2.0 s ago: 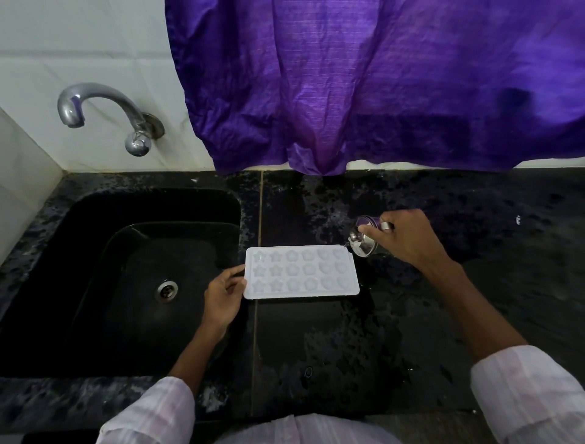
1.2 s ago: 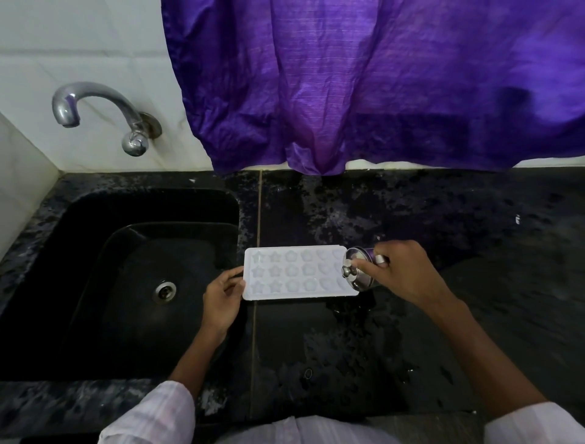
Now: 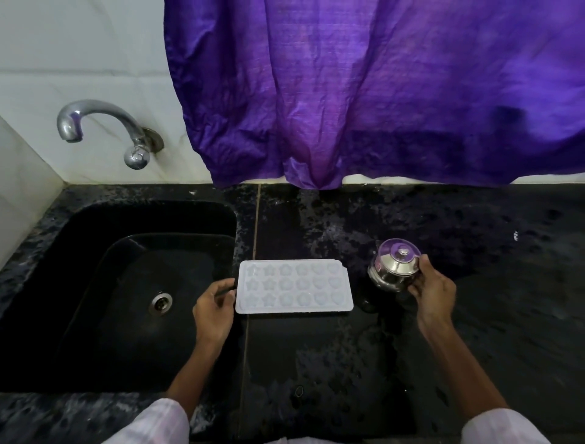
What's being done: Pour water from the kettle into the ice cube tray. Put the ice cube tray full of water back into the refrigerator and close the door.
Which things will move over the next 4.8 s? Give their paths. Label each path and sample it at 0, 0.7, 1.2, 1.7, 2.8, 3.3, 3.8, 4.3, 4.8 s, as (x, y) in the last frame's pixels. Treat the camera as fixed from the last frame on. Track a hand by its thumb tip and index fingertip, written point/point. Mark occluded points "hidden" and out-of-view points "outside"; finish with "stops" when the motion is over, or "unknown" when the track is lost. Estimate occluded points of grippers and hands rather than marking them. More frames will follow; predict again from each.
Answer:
small steel kettle: (395, 265) (335, 221) (281, 218) (274, 219) (274, 219) (274, 219) (274, 219) hidden hidden
white ice cube tray: (293, 287) (293, 287) (293, 287) (293, 287) (299, 288) (339, 320) outside outside hidden
left hand: (231, 293)/(232, 281) (227, 291)/(227, 277) (225, 291)/(226, 279) (226, 286)/(228, 274) (241, 284)/(240, 277) (281, 290)/(282, 281) (388, 383)/(394, 370) outside unknown
right hand: (421, 256)/(412, 269) (354, 204)/(347, 217) (299, 201)/(296, 214) (310, 201)/(299, 213) (355, 290)/(350, 290) (407, 349)/(401, 344) outside outside unknown

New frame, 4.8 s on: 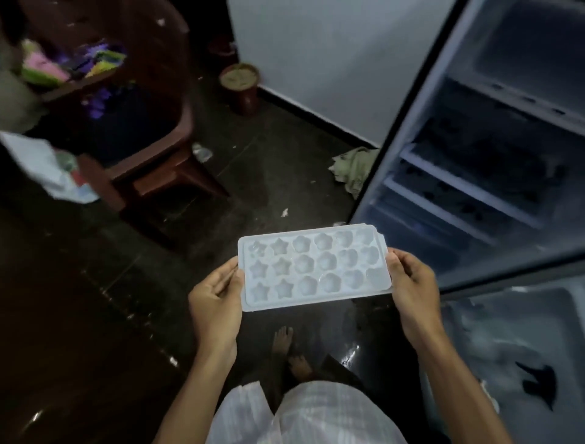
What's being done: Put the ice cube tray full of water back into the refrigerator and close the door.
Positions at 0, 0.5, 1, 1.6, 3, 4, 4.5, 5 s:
white ice cube tray: (314, 266) (446, 225) (533, 157) (568, 106) (571, 73) stops
left hand: (241, 271)/(239, 256) (378, 191)/(380, 177) (463, 120)/(467, 107) (501, 78)/(522, 66) (521, 40)/(526, 33) (483, 229)/(493, 184) outside outside
right hand: (391, 251)/(379, 250) (534, 257)/(516, 249) outside outside outside (478, 230)/(534, 218) (530, 435)/outside outside

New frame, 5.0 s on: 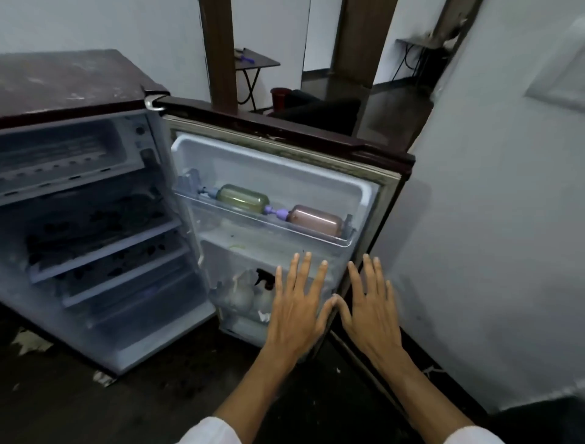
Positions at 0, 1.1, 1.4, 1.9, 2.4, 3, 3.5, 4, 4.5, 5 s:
maroon refrigerator door: (274, 229) (277, 229) (279, 230) (271, 239) (250, 245) (208, 263) (182, 262) (145, 244) (134, 237) (133, 218)
left hand: (331, 299)/(320, 265) (350, 280)/(344, 257) (323, 295)/(322, 273) (290, 344)/(301, 328) (271, 379)/(277, 356) (277, 384)/(269, 355) (200, 382)/(188, 359) (104, 378)/(89, 365) (11, 362)/(2, 345) outside
right hand: (337, 295)/(354, 266) (387, 255)/(389, 217) (386, 267)/(384, 232) (373, 294)/(376, 262) (344, 326)/(329, 316) (296, 313)/(277, 298) (220, 335)/(192, 334) (76, 370)/(53, 361) outside outside

